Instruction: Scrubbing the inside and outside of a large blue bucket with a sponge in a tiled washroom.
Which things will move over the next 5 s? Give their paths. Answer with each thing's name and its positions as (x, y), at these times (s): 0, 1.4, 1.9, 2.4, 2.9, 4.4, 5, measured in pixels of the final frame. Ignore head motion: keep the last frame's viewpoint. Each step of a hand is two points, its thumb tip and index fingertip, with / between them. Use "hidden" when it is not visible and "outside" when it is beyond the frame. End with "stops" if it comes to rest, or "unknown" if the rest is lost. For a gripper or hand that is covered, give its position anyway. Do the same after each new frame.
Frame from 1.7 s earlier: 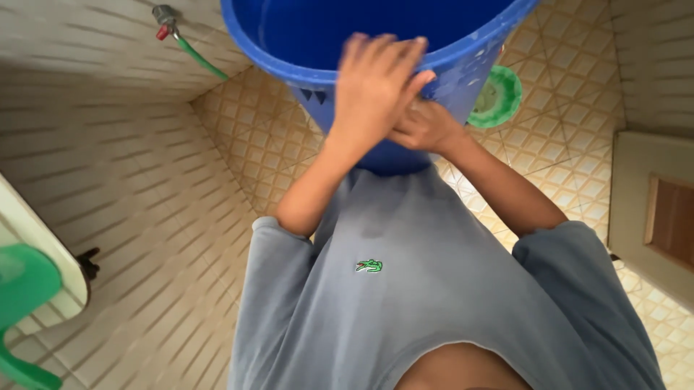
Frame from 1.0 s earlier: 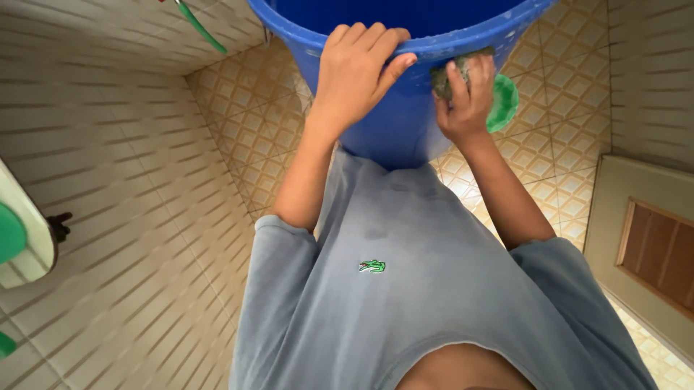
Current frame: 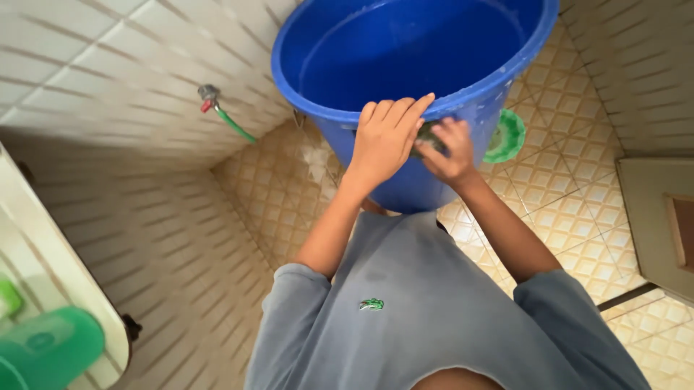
large blue plastic bucket: (412, 92) (413, 104) (405, 107) (403, 112) (409, 109) (402, 111) (397, 111)
dark green scouring sponge: (430, 138) hidden (461, 111) (437, 121) hidden (428, 119) (449, 110)
left hand: (419, 122)/(429, 93) (417, 105)/(404, 101) (409, 108)/(393, 105) (410, 110)/(393, 108) (420, 108)/(401, 107) (405, 104)/(389, 105) (396, 109)/(376, 111)
right hand: (422, 145)/(417, 142) (388, 148)/(384, 136) (444, 119)/(460, 97) (423, 129)/(432, 111) (378, 154)/(373, 136) (429, 127)/(424, 117) (438, 120)/(446, 102)

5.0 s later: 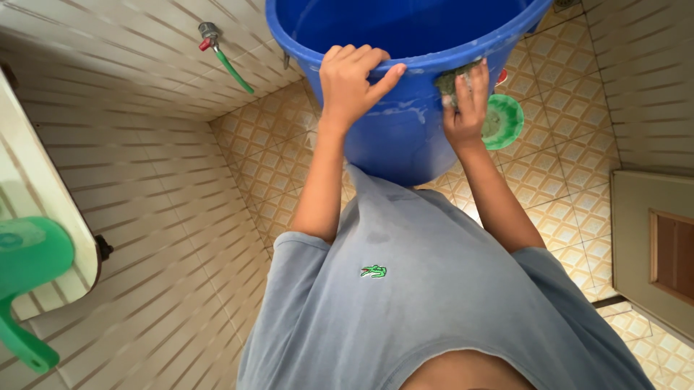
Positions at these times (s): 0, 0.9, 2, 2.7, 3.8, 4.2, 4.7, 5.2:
large blue plastic bucket: (406, 67) (398, 70) (388, 73) (391, 74) (402, 73) (407, 72) (398, 73) (392, 71)
dark green scouring sponge: (459, 81) (449, 89) (413, 104) (461, 88) (382, 113) (367, 106) (404, 106) (472, 69)
left hand: (404, 65)/(383, 65) (411, 73)/(392, 67) (433, 70)/(408, 75) (420, 80)/(385, 80) (445, 67)/(403, 73) (456, 63)/(416, 67) (448, 58)/(410, 66) (445, 61)/(407, 68)
right hand: (445, 92)/(457, 72) (436, 97)/(446, 78) (405, 113)/(405, 95) (435, 89)/(489, 53) (371, 119)/(363, 101) (368, 125)/(350, 105) (393, 120)/(399, 97) (444, 85)/(485, 54)

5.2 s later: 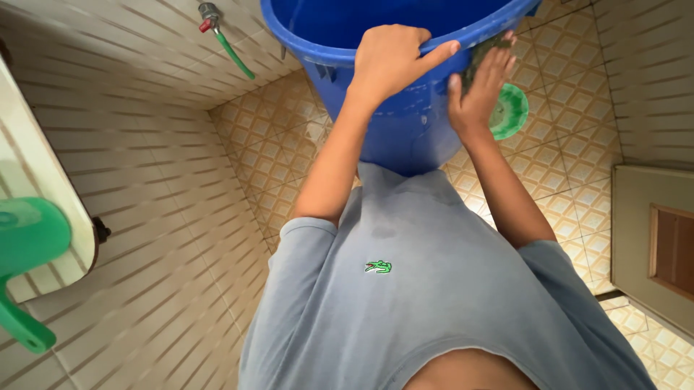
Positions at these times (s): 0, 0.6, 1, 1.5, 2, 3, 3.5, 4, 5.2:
large blue plastic bucket: (401, 58) (394, 64) (399, 66) (419, 67) (427, 68) (398, 58) (380, 62) (367, 65) (380, 88)
dark green scouring sponge: (484, 58) (475, 60) (435, 78) (377, 103) (373, 100) (466, 82) (457, 79) (444, 83) (387, 93)
left hand: (457, 49)/(417, 55) (446, 49)/(409, 57) (453, 56)/(412, 66) (471, 68)/(428, 71) (473, 71)/(433, 71) (433, 68)/(397, 75) (405, 87)/(373, 98) (401, 110)/(381, 100) (359, 105)/(353, 99)
right hand: (454, 74)/(497, 43) (451, 71)/(484, 43) (413, 97)/(438, 71) (369, 119)/(364, 94) (374, 118)/(362, 96) (441, 94)/(483, 62) (431, 94)/(471, 58) (421, 101)/(458, 64) (378, 117)/(384, 77)

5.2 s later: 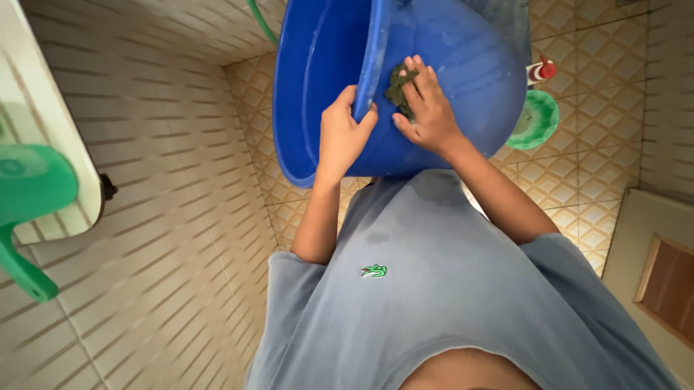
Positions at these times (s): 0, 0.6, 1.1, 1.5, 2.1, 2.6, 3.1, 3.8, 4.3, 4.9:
large blue plastic bucket: (397, 87) (381, 95) (383, 94) (387, 91) (385, 96) (375, 92) (384, 92) (396, 85) (385, 95) (386, 99)
dark green scouring sponge: (403, 90) (385, 88) (370, 80) (403, 57) (413, 73) (411, 78) (374, 79) (370, 74) (368, 103) (398, 91)
left hand: (374, 103)/(369, 97) (344, 107)/(311, 83) (338, 102)/(307, 79) (338, 102)/(309, 78) (337, 113)/(322, 76) (347, 113)/(334, 84) (353, 108)/(347, 82) (318, 96)/(323, 73) (319, 107)/(296, 72) (302, 118)/(306, 99)
right hand: (393, 114)/(402, 73) (379, 111)/(386, 79) (365, 100)/(370, 70) (398, 74)/(407, 47) (407, 90)/(416, 62) (404, 94)/(413, 67) (369, 101)/(373, 67) (369, 95)/(371, 61) (365, 127)/(362, 95) (392, 112)/(393, 82)

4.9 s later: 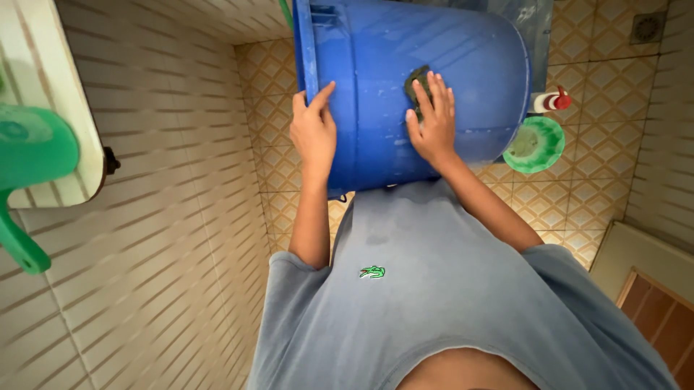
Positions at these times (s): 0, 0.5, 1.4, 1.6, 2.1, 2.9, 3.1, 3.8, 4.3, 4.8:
large blue plastic bucket: (410, 93) (416, 99) (419, 98) (421, 97) (423, 94) (426, 91) (426, 94) (424, 92) (425, 95) (430, 101)
dark green scouring sponge: (420, 89) (426, 89) (452, 89) (467, 83) (428, 86) (428, 70) (430, 73) (432, 76) (435, 82) (439, 83)
left hand: (324, 102)/(331, 84) (321, 102)/(323, 88) (402, 109)/(393, 81) (407, 105)/(400, 77) (407, 103)/(400, 73) (410, 100)/(406, 72) (396, 104)/(397, 80) (336, 102)/(309, 82) (327, 98)/(325, 97) (331, 94)/(327, 95)
right hand: (410, 110)/(416, 80) (415, 111)/(420, 83) (444, 105)/(449, 79) (458, 96)/(468, 70) (423, 103)/(430, 75) (425, 84)/(432, 54) (429, 86)/(436, 57) (432, 89)/(440, 61) (435, 95)/(443, 67) (439, 94)/(448, 67)

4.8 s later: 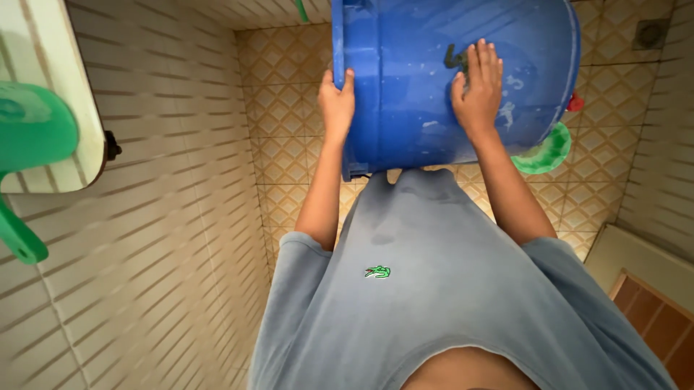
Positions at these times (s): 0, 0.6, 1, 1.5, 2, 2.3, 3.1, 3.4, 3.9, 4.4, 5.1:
large blue plastic bucket: (451, 80) (458, 78) (454, 63) (468, 54) (480, 52) (465, 52) (460, 54) (466, 53) (470, 53) (465, 45) (468, 53)
dark green scouring sponge: (461, 62) (468, 54) (467, 34) (470, 38) (481, 18) (469, 21) (467, 48) (492, 27) (449, 47) (441, 28) (419, 63)
left hand: (349, 68)/(344, 70) (365, 62)/(345, 39) (435, 76)/(431, 47) (450, 55)/(448, 24) (449, 67)/(446, 34) (440, 63)/(437, 30) (439, 64)/(436, 33) (441, 63)/(442, 33) (449, 73)/(458, 42) (429, 44)/(440, 23) (406, 91)/(412, 68)
right hand: (461, 74)/(472, 45) (465, 68)/(479, 38) (465, 45)/(477, 19) (461, 60)/(474, 28) (472, 34)/(485, 6) (463, 31)/(477, 7) (457, 69)/(470, 39) (481, 46)/(501, 15) (443, 83)/(458, 53) (462, 52)/(453, 26) (429, 88)/(420, 70)

